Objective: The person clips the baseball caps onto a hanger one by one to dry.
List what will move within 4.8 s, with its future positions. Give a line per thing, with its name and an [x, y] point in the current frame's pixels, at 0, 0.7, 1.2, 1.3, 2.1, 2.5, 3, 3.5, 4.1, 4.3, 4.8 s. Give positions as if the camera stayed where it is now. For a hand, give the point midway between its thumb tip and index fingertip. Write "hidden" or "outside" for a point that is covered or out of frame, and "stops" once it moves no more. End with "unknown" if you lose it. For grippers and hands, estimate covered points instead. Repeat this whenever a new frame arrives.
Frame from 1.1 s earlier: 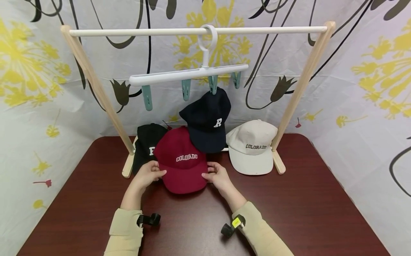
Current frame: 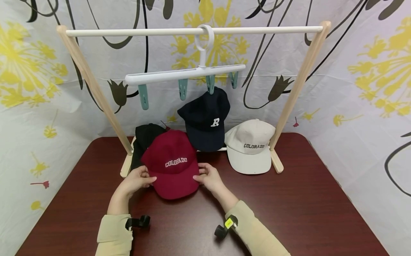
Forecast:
red Colorado baseball cap: [171, 164] [166, 166] [162, 166] [162, 166] [161, 162] [163, 160] [167, 158] [172, 155] [177, 150] [178, 149] [184, 145]
left hand: [155, 177] [152, 179] [149, 179] [149, 178] [147, 173] [150, 171] [153, 170] [156, 167] [159, 161] [160, 160] [166, 155]
right hand: [199, 171] [194, 171] [191, 171] [191, 170] [191, 167] [193, 164] [196, 165] [200, 162] [205, 158] [206, 157] [211, 156]

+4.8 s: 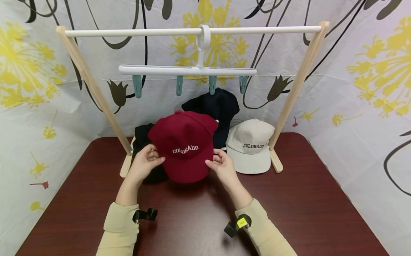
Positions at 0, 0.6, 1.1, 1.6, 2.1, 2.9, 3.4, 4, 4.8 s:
red Colorado baseball cap: [184, 145] [187, 141] [188, 139] [187, 136] [187, 135] stops
left hand: [165, 155] [168, 151] [170, 146] [170, 144] [171, 142] [171, 139] [168, 135] [161, 120] [169, 105]
right hand: [210, 156] [212, 153] [212, 150] [211, 147] stops

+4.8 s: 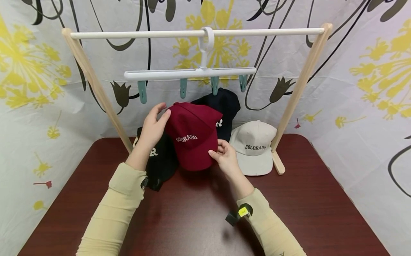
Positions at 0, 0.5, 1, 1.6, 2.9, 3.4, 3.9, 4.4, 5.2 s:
left hand: [171, 106] [178, 94] [181, 87] [185, 80] [187, 82] [187, 84] [187, 84] [188, 85] [191, 83]

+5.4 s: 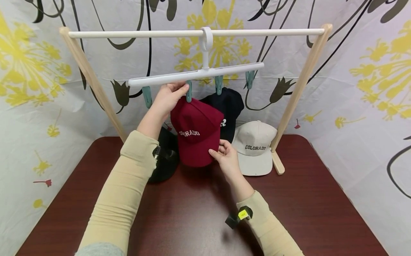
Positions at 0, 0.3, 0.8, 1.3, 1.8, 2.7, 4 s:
left hand: [192, 84] [191, 86] [187, 91] [183, 96] [181, 103] [193, 120] [225, 149]
right hand: [215, 146] [214, 148] [216, 149] [219, 151] [225, 152] [245, 153] [274, 160]

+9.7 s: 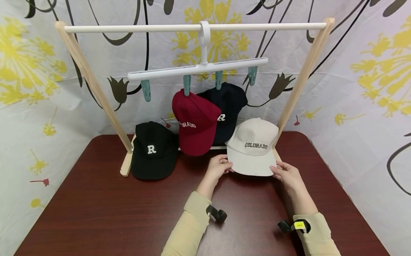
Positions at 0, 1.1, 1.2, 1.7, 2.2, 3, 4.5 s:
white Colorado baseball cap: [252, 146] [261, 149] [262, 151] [265, 152] [272, 155] [279, 158] [284, 159]
left hand: [235, 159] [242, 162] [242, 162] [245, 162] [249, 165] [254, 169] [259, 170]
right hand: [277, 164] [284, 166] [285, 166] [287, 167] [291, 169] [293, 173] unknown

